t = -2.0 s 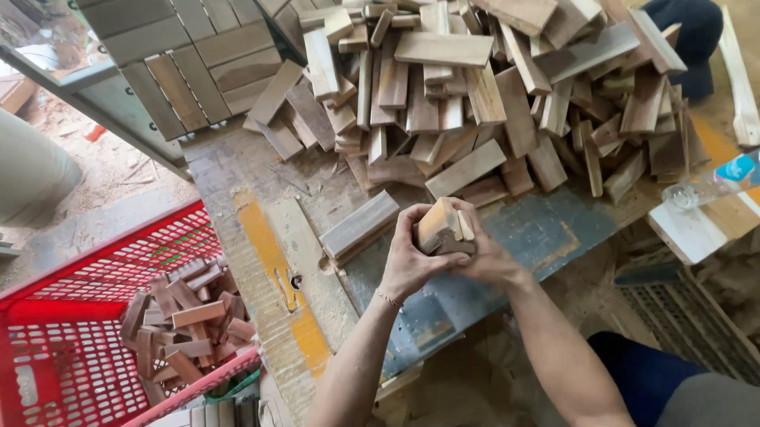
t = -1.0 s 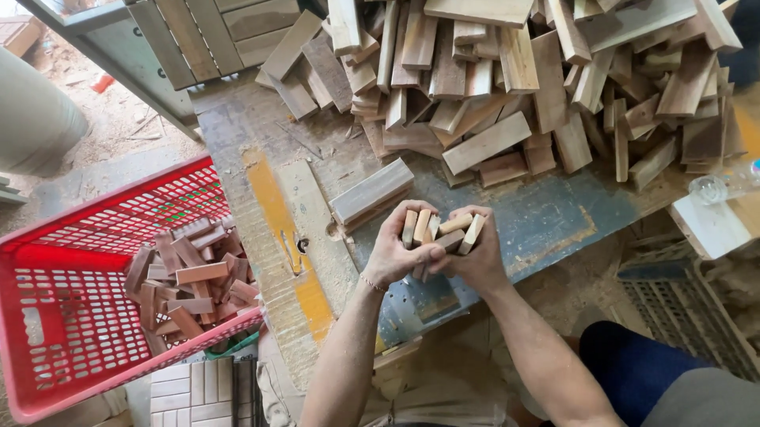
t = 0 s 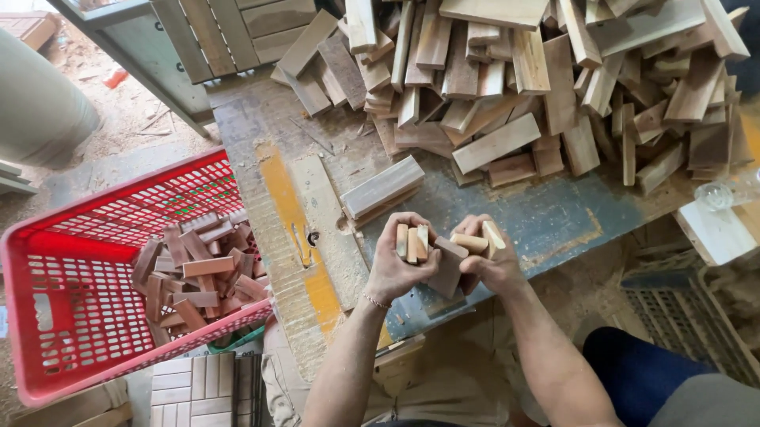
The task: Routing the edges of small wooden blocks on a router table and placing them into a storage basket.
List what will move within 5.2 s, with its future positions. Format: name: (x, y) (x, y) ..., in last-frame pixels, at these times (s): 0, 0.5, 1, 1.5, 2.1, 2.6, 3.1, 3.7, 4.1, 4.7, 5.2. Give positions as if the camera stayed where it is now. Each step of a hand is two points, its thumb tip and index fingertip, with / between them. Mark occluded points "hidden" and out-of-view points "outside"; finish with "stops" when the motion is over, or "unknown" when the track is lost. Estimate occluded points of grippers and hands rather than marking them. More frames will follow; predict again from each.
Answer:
bundle of wooden blocks with a reddish-brown face: (449, 246) (446, 262) (436, 244) (426, 246) (427, 229) (416, 233) (400, 220) (395, 180) stops
bundle of pale wooden blocks: hidden hidden hidden hidden hidden hidden hidden hidden (491, 175) (483, 118) (479, 140)
left hand: (440, 253)/(427, 223) (459, 286)/(435, 241) (451, 270)/(430, 227) (453, 266)/(389, 219) (416, 277)/(383, 226) (410, 279)/(366, 235) (395, 235)/(365, 243) (386, 205)/(350, 211) (488, 202)/(464, 191) (494, 97)/(501, 112) (499, 125)/(491, 121)
right hand: (462, 260)/(468, 235) (441, 301)/(448, 242) (423, 271)/(437, 214) (427, 273)/(426, 227) (435, 265)/(420, 225) (455, 247)/(432, 188) (423, 203)/(440, 196) (480, 174)/(481, 147) (495, 199)/(506, 170) (492, 153)/(510, 139) (561, 22)/outside

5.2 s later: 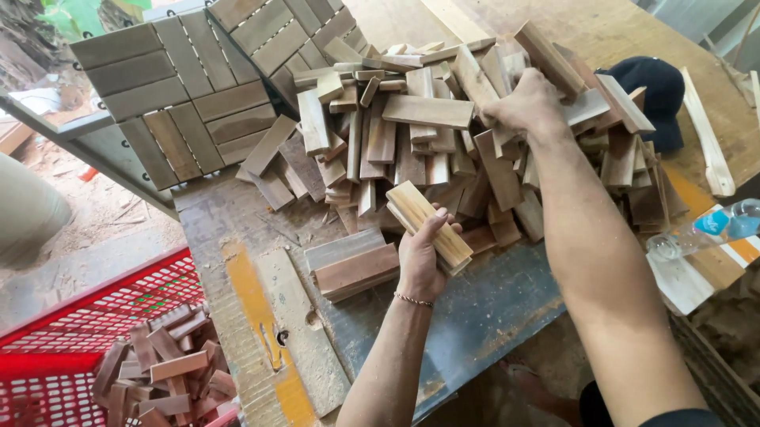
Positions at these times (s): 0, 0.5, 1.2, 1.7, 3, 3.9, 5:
bundle of pale wooden blocks: (429, 225) (406, 237) (431, 253) (437, 310) (410, 329) (365, 293) (355, 304)
left hand: (443, 212)/(438, 205) (417, 224)/(417, 218) (461, 300)/(425, 240) (457, 335)/(417, 290) (396, 381)/(353, 322) (359, 340)/(325, 306) outside/(278, 401)
right hand: (485, 115)/(515, 77) (426, 105)/(427, 62) (417, 289)/(436, 226) (429, 340)/(437, 280) (443, 346)/(425, 287) (384, 305)/(410, 270) outside/(274, 386)

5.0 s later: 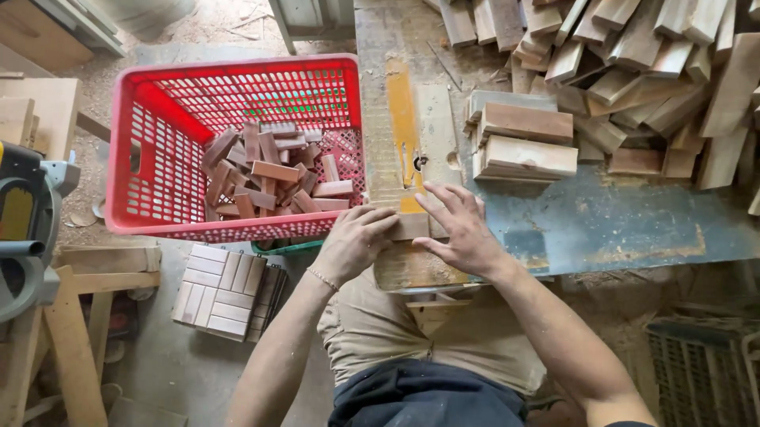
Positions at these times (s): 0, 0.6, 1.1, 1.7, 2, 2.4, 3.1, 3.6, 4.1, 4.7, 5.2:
small brown wooden block: (404, 225) (397, 198) (397, 163) (392, 121) (383, 114) (361, 162) hidden hidden hidden hidden hidden
small light wooden block: hidden hidden hidden hidden hidden hidden hidden (497, 189) (390, 192) (404, 207) (399, 189)
small tan wooden block: hidden hidden hidden hidden hidden hidden hidden (444, 174) (455, 180) (545, 204) (545, 204)
left hand: (390, 246)/(398, 218) (397, 212)/(393, 185) (395, 177)/(391, 151) (389, 134)/(383, 110) (375, 102)/(369, 113) (334, 131)/(356, 161) (447, 176)/(436, 142) (498, 205)/(482, 168) (395, 220)/(387, 180) (405, 226)/(406, 201) (395, 205)/(392, 179)
right hand: (414, 242)/(416, 198) (404, 210)/(408, 184) (404, 174)/(404, 147) (403, 131)/(399, 105) (404, 110)/(396, 99) (393, 148)/(385, 126) (551, 180)/(577, 147) (500, 203)/(527, 176) (460, 208)/(465, 184) (438, 227)/(444, 197) (399, 204)/(404, 179)

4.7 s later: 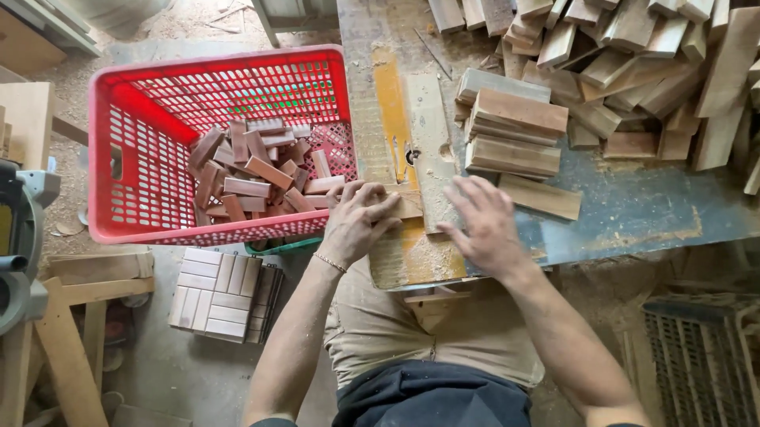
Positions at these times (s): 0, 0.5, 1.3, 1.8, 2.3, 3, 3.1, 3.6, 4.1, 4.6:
small light wooden block: (398, 204) (392, 186) (384, 141) (373, 122) (298, 147) hidden hidden hidden hidden hidden
small tan wooden block: (540, 197) (540, 197) (540, 197) (540, 197) (540, 197) (531, 197) (527, 199) (403, 211) (380, 221) (394, 214)
left hand: (400, 223)/(400, 198) (389, 202)/(384, 175) (385, 155)/(380, 129) (356, 114)/(358, 125) (270, 146)/(277, 136) (491, 219)/(480, 189) (487, 223)/(461, 185) (390, 207)/(358, 170) (378, 244)/(374, 216) (390, 229)/(390, 206)
right hand: (434, 223)/(439, 192) (393, 202)/(396, 175) (391, 158)/(389, 127) (394, 128)/(384, 95) (363, 135)/(365, 97) (539, 218)/(553, 185) (533, 220)/(544, 191) (431, 215)/(407, 209) (409, 224)/(397, 213) (399, 229)/(397, 195)

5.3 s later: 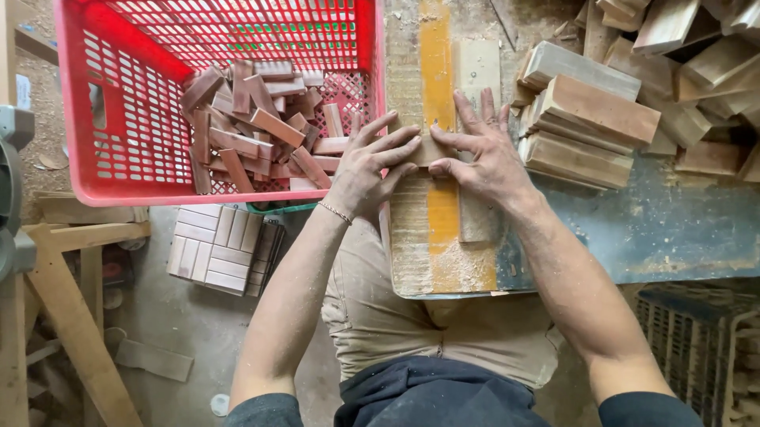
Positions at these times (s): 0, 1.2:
small tan wooden block: (426, 148) (421, 47)
left hand: (418, 167)/(422, 141) (408, 52)/(409, 45)
right hand: (430, 168)/(432, 131) (444, 46)/(437, 18)

